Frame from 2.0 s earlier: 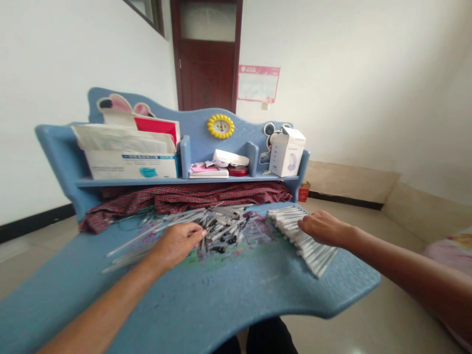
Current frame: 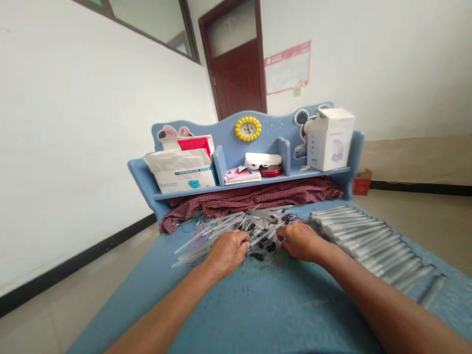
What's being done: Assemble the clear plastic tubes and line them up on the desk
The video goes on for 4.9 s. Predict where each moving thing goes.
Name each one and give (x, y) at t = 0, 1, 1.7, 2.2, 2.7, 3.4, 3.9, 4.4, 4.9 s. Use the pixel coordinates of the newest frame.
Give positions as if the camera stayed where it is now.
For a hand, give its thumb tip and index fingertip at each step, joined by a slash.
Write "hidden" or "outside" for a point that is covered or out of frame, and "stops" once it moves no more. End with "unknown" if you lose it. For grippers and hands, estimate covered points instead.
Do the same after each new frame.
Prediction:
left hand: (248, 244)/(250, 248) (247, 249)/(247, 253) (240, 246)/(236, 260) (238, 247)/(233, 262) (236, 248)/(230, 265) (236, 250)/(235, 263) (237, 250)/(234, 263) (232, 249)/(229, 263) (233, 250)/(230, 263)
right hand: (287, 242)/(283, 242) (282, 221)/(284, 233) (269, 227)/(274, 233) (268, 227)/(272, 238) (267, 230)/(271, 239) (267, 237)/(269, 237) (267, 232)/(270, 242) (266, 241)/(268, 238) (266, 241)/(268, 240)

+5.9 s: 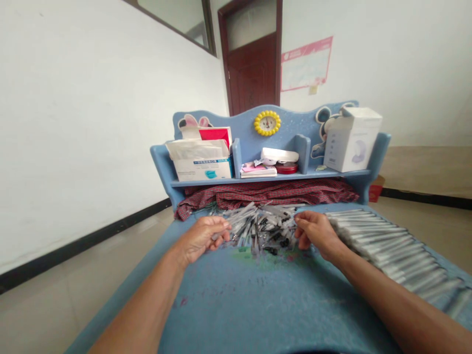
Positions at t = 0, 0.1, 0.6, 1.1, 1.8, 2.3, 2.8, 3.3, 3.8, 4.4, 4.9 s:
clear plastic pen tube: (285, 226) (284, 227) (276, 233) (281, 231) (284, 225) (328, 195) (288, 221) (275, 238) hidden hidden hidden
left hand: (232, 225)/(230, 230) (240, 227)/(237, 233) (274, 243)/(272, 254) (277, 245)/(280, 256) (278, 246)/(284, 240) (256, 239)/(256, 243) (252, 246)/(254, 242) (272, 250)/(276, 238) (257, 236)/(259, 236) (241, 234)/(244, 233) (232, 233)/(236, 234)
right hand: (294, 220)/(294, 220) (294, 218)/(293, 216) (284, 225)/(279, 225) (291, 217)/(287, 220) (292, 215)/(291, 217) (323, 194)/(323, 195) (295, 215)/(295, 215) (283, 234)/(277, 231) (300, 225)/(297, 227) (300, 229)/(299, 229) (299, 226)/(295, 224)

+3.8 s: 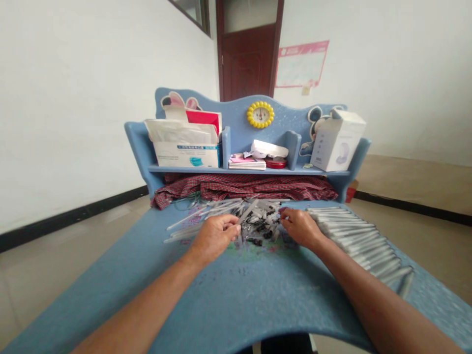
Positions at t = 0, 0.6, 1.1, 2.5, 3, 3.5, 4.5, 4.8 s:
clear plastic pen tube: hidden hidden hidden (268, 219) (258, 228) (258, 234) stops
left hand: (240, 228)/(242, 228) (224, 226)/(227, 225) (214, 225)/(219, 226) (241, 235)/(241, 230) (245, 244)/(246, 241) (245, 250)/(245, 250) stops
right hand: (283, 219)/(281, 222) (283, 223)/(282, 224) (283, 221)/(279, 218) (281, 205)/(282, 211) (276, 213)/(276, 218) (273, 218)/(274, 224) (269, 223)/(277, 238) (269, 221)/(278, 239)

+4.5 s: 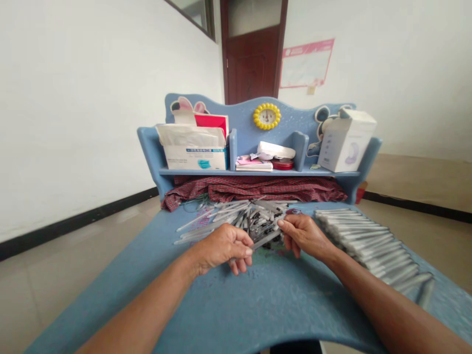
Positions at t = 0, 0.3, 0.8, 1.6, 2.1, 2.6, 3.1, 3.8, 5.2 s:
clear plastic pen tube: (266, 239) (267, 239) (266, 239) (266, 240) (264, 242) (265, 243) (265, 239) (269, 231) (264, 229)
left hand: (255, 255)/(253, 252) (254, 255)/(252, 251) (254, 255)/(252, 250) (252, 256)/(251, 251) (252, 258)/(250, 253) (252, 258)/(250, 252) (254, 253)/(253, 250) (238, 245)/(237, 244) (240, 231)/(241, 233)

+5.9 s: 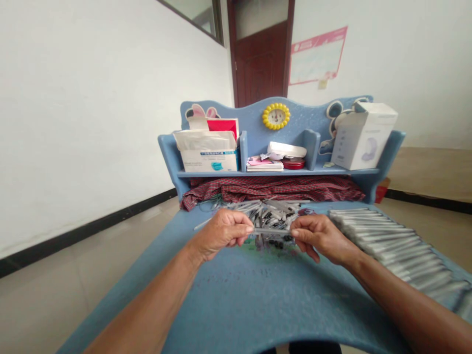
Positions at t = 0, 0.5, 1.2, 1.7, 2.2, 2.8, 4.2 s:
clear plastic pen tube: (271, 232) (273, 227) (279, 232) outside (459, 312) (443, 306) hidden
left hand: (254, 228)/(252, 234) (261, 223)/(257, 230) (258, 214)/(260, 227) (273, 235)/(269, 244) (277, 242)/(273, 249) (274, 247)/(269, 252) (268, 247)/(264, 253)
right hand: (292, 234)/(298, 243) (287, 235)/(288, 237) (303, 232)/(299, 233) outside unknown

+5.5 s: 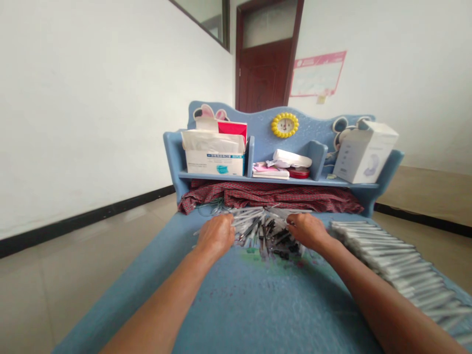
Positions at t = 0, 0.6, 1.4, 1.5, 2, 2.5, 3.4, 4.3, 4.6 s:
clear plastic pen tube: hidden hidden hidden hidden (248, 231) (258, 252) (262, 246) (261, 253) (261, 254)
thin dark pen refill: hidden hidden hidden hidden (290, 223) (298, 208) (282, 228) hidden hidden
left hand: (233, 228)/(233, 228) (234, 232)/(233, 233) (248, 226)/(246, 227) (251, 227)/(250, 229) (259, 231)/(260, 234) (272, 240)/(273, 244) (274, 234)/(274, 238) (276, 242)/(276, 245) (277, 245)/(275, 247)
right hand: (290, 225)/(290, 226) (305, 227)/(300, 229) (314, 240)/(306, 242) (314, 240)/(307, 241) (307, 230)/(305, 232) (314, 196)/(315, 201) (292, 233)/(292, 235) (303, 245)/(297, 244) (291, 241)/(290, 242)

